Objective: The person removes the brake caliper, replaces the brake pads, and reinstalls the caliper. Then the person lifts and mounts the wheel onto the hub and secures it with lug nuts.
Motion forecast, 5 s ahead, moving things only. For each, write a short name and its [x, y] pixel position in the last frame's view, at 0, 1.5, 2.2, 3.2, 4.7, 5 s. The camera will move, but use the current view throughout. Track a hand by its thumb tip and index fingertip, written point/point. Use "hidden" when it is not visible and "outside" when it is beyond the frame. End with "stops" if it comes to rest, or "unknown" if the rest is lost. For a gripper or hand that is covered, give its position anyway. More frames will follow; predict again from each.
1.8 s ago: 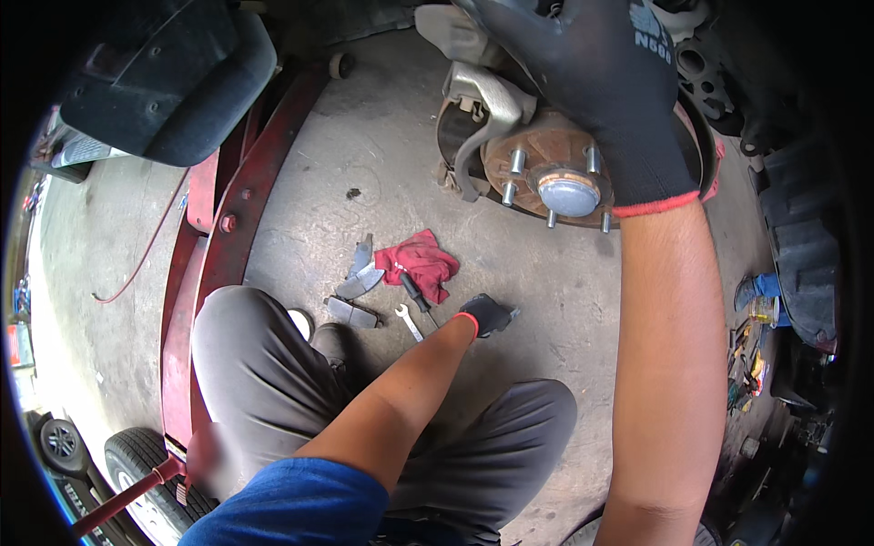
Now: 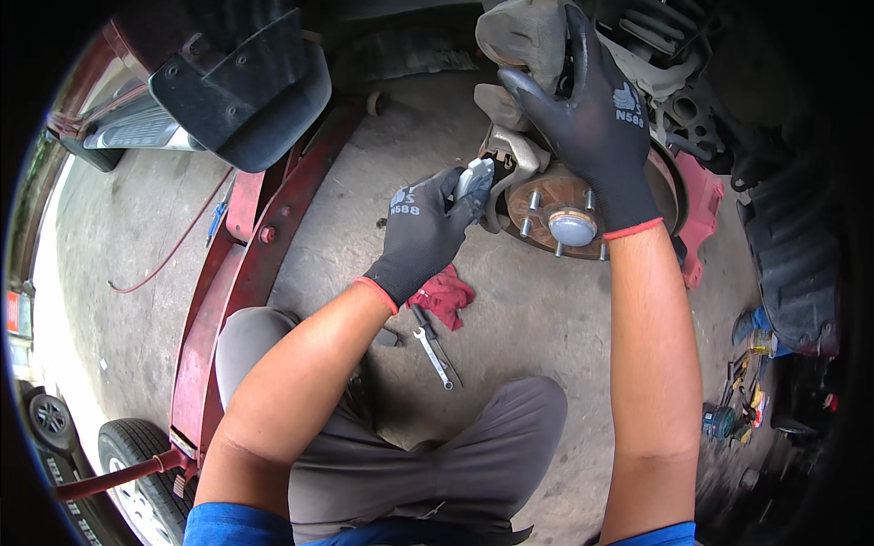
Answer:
blue-gray brake pad: [474, 188] [485, 182] stops
gray metal brake caliper: [523, 52] [499, 98] [501, 100] [504, 104] hidden [513, 112]
right hand: [509, 82]/[581, 10] [509, 78]/[580, 5] [515, 71]/[560, 2] [519, 67]/[562, 1] [511, 62]/[540, 38] [512, 60]/[549, 45]

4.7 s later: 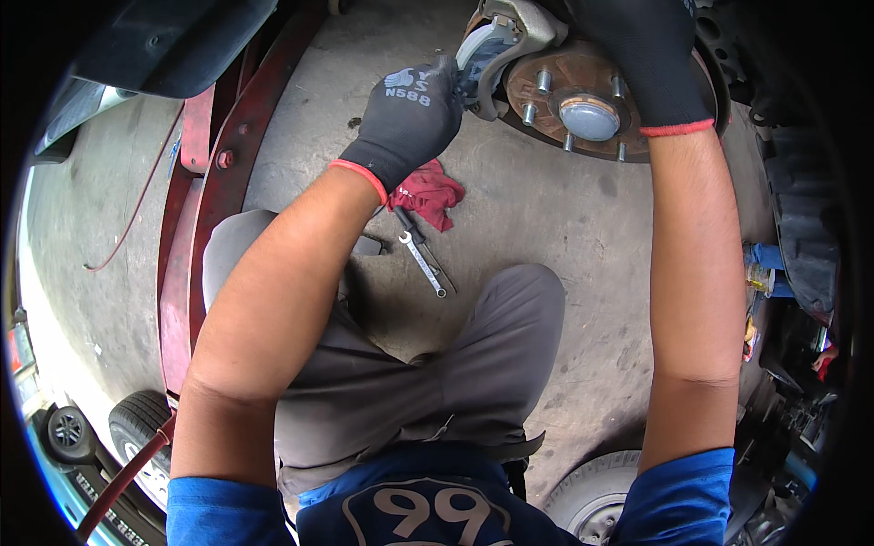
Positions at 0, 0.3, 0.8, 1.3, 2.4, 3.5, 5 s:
gray metal brake caliper: hidden outside hidden hidden outside outside [456, 27]
black-handled screwdriver: [419, 240] [419, 240] [419, 240] [419, 240] [378, 93] [318, 3] [455, 193]
left hand: [453, 89]/[448, 79] [457, 87]/[447, 78] [398, 126]/[391, 121] [413, 237]/[416, 232] [381, 95]/[339, 129] outside/[375, 4] [473, 174]/[483, 176]

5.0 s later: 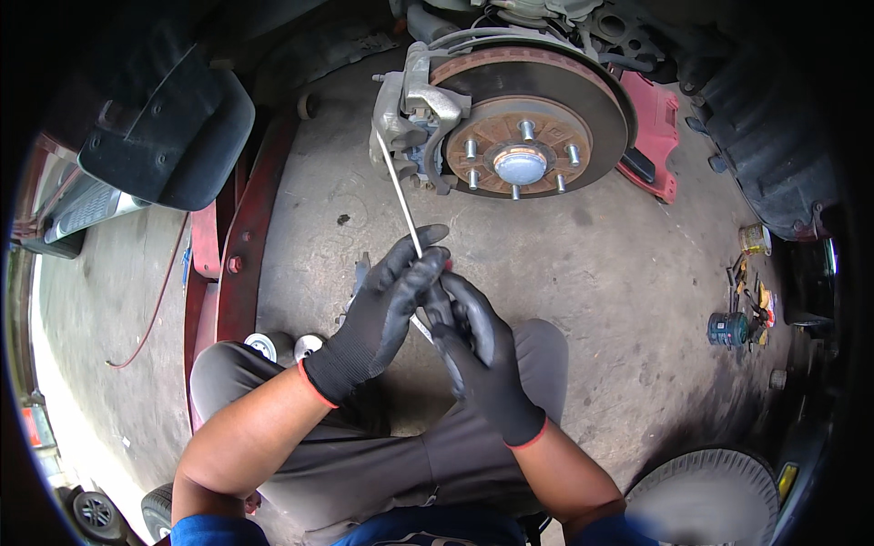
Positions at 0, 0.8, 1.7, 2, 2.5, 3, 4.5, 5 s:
black-handled screwdriver: [422, 262] [582, 324] [525, 246] [526, 245] [529, 196] [516, 237] [483, 241] [478, 234]
red rag: [447, 263] [403, 292] [312, 260] [304, 252] [292, 248] [293, 243] stops
left hand: [429, 243]/[446, 243] [395, 295]/[386, 284] [305, 258]/[287, 254] [284, 253]/[295, 249] [275, 258]/[281, 249] [289, 243]/[265, 247] [286, 240]/[280, 239] [275, 245]/[293, 239]
right hand: [440, 328]/[443, 278] [617, 363]/[607, 339] [536, 283]/[513, 248] [534, 266]/[515, 236] [562, 223]/[537, 198] [520, 265]/[507, 233] [485, 280]/[476, 246] [472, 272]/[471, 243]

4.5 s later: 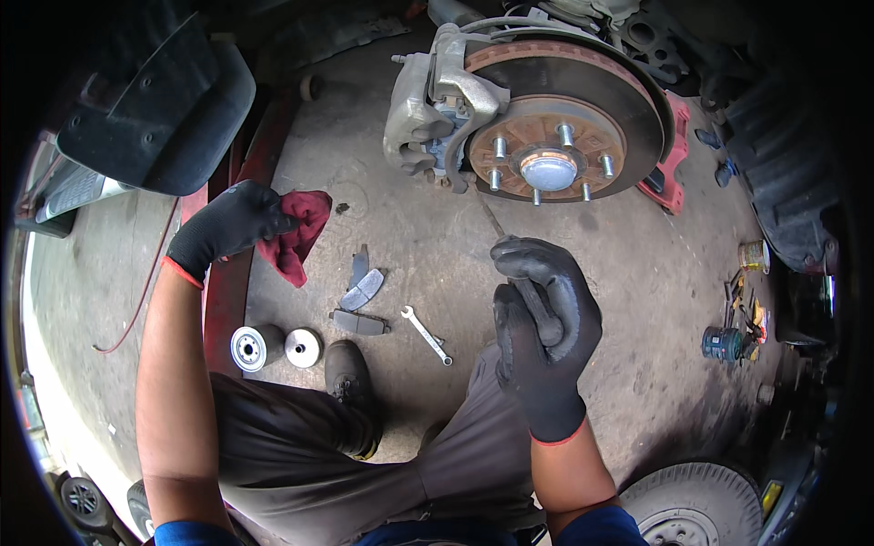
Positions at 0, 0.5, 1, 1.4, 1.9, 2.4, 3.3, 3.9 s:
black-handled screwdriver: [511, 254] [506, 246] [513, 251] [505, 247] [502, 238] [506, 240] [505, 239] [577, 273]
red rag: [295, 232] [296, 231] [296, 228] [296, 228] [296, 227] [299, 226] [298, 225] [300, 215]
left hand: [282, 232]/[276, 231] [270, 237]/[289, 231] [286, 224]/[279, 224] [268, 233]/[291, 224] [286, 226]/[277, 217] [279, 228]/[284, 217] [296, 226]/[278, 211] [288, 217]/[270, 220]
right hand: [509, 297]/[504, 261] [497, 287]/[500, 257] [507, 280]/[508, 249] [515, 278]/[503, 241] [499, 275]/[498, 242] [521, 282]/[506, 242] [509, 281]/[502, 245] [586, 311]/[600, 297]

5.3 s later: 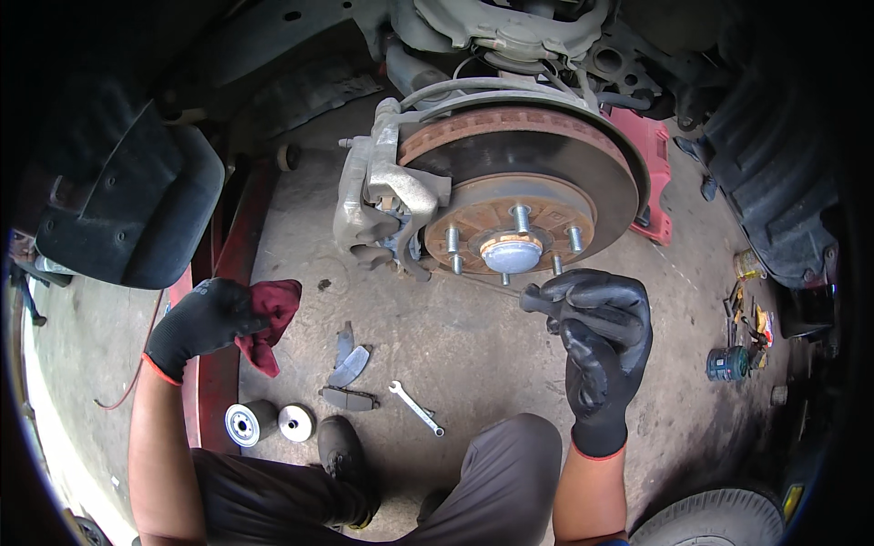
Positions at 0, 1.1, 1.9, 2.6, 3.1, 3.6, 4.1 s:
black-handled screwdriver: [531, 299] [517, 312] [512, 328] [514, 312] [513, 309] [505, 311] [530, 281]
red rag: [268, 321] [238, 376] [242, 352] [241, 343] [241, 342] [246, 339] [247, 339]
left hand: [252, 332]/[255, 325] [224, 405]/[202, 402] [228, 379]/[205, 371] [225, 364]/[207, 360] [225, 363]/[213, 352] [228, 361]/[211, 355] [234, 357]/[214, 353]
right hand: [561, 332]/[579, 291] [534, 342]/[551, 316] [528, 367]/[547, 343] [554, 354]/[559, 320] [550, 356]/[549, 319] [543, 359]/[541, 327] [586, 306]/[573, 275]

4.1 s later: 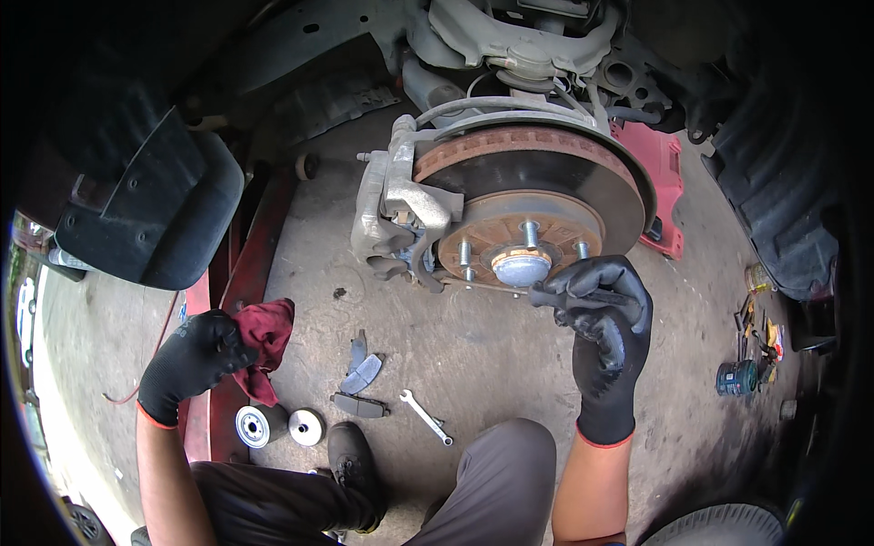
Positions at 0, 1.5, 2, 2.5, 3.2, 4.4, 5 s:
black-handled screwdriver: [538, 295] [506, 384] [279, 356] [314, 327] [334, 288] [330, 316] [288, 340]
red rag: [262, 343] [441, 406] stops
left hand: [249, 359]/[229, 354] [426, 434]/[423, 378] [242, 341]/[271, 336] [312, 328]/[313, 318] [346, 306]/[335, 279] [346, 331]/[344, 306] [265, 354]/[280, 344]
right hand: [592, 320]/[580, 289] [492, 395]/[498, 375] [629, 119]/[624, 89] [591, 84]/[574, 62] [562, 85]/[559, 69] [534, 84]/[544, 74] [586, 95]/[573, 60]

